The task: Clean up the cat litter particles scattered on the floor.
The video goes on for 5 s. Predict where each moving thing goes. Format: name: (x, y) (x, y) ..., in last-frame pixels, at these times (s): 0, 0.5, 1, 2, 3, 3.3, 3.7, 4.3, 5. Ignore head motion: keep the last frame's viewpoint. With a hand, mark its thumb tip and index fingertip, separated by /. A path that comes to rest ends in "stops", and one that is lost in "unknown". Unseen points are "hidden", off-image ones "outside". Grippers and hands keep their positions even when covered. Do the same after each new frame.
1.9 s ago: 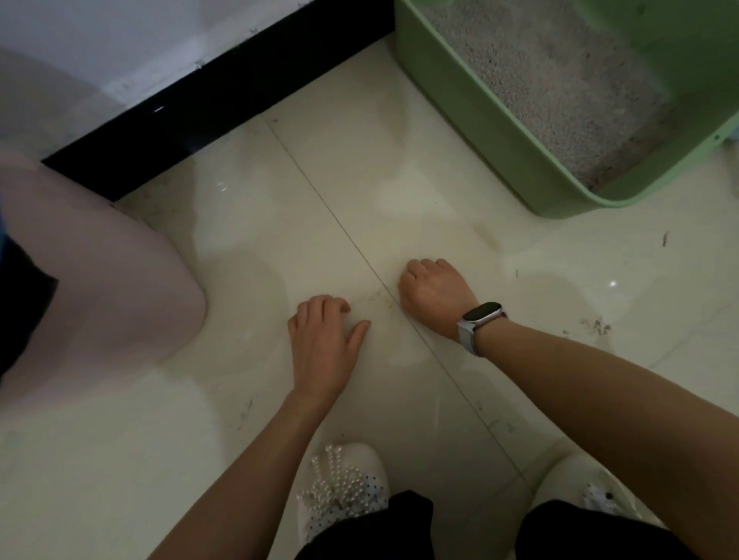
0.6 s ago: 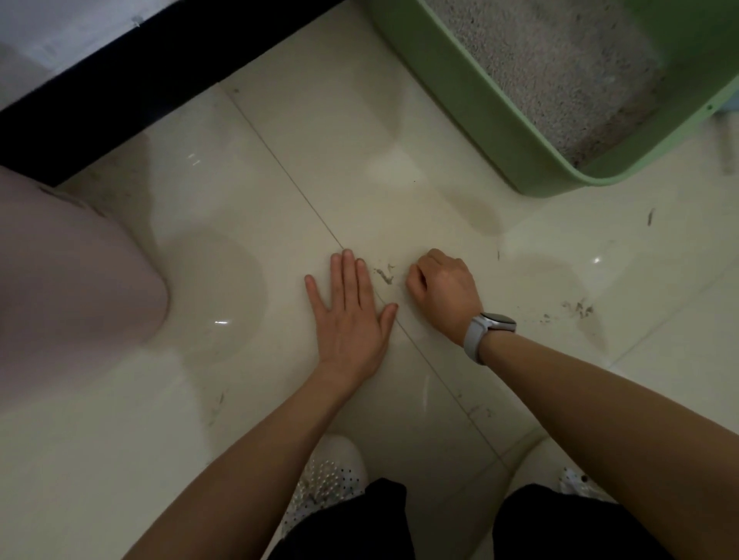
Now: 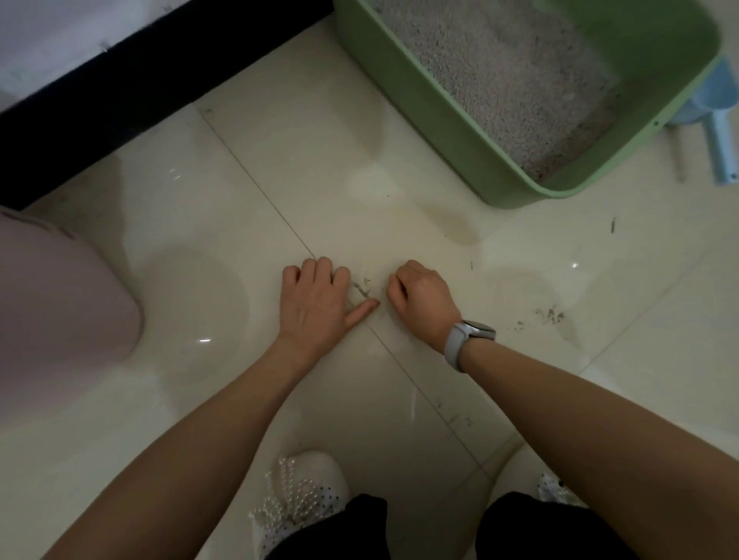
left hand: (371, 293)/(331, 287) (340, 273)/(343, 285) (330, 261)/(322, 283) outside (316, 292)/(291, 250) (316, 296)/(293, 262) (311, 297)/(254, 253) (348, 294)/(327, 260) (300, 331)/(288, 298)
right hand: (392, 273)/(401, 294) (400, 264)/(411, 285) (406, 245)/(426, 266) unknown

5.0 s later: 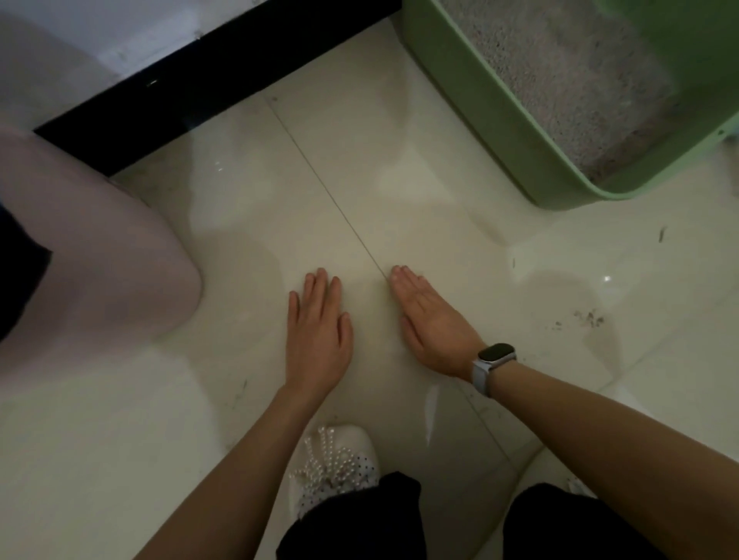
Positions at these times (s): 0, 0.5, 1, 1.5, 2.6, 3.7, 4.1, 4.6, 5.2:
left hand: (345, 311)/(334, 280) (363, 314)/(353, 274) (362, 311)/(355, 275) (359, 309)/(354, 271) (360, 311)/(354, 273) (362, 295)/(357, 291) (387, 279)/(382, 280) (383, 276)/(381, 280) (414, 287)/(409, 270)
right hand: (404, 312)/(394, 272) (409, 337)/(415, 299) (399, 307)/(402, 262) (426, 329)/(415, 293) (410, 289)/(444, 292) (418, 278)/(427, 291) (458, 264)/(461, 284) (455, 256)/(459, 276) (469, 256)/(475, 279)

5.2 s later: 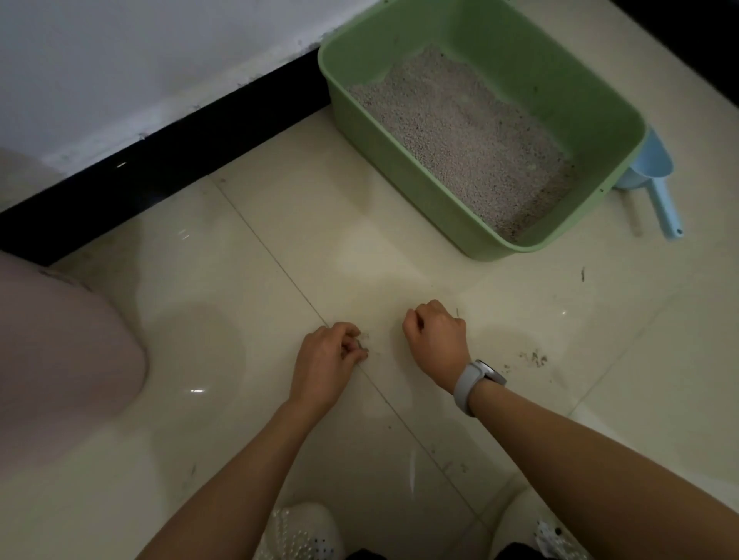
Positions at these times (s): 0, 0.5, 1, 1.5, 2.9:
left hand: (365, 344)/(359, 328) (363, 349)/(358, 343) (357, 340)/(355, 345) (322, 383)/(322, 386) outside
right hand: (413, 310)/(419, 332) (420, 310)/(426, 332) (412, 315)/(422, 338) (392, 420)/(404, 426) (40, 50)/(54, 74)

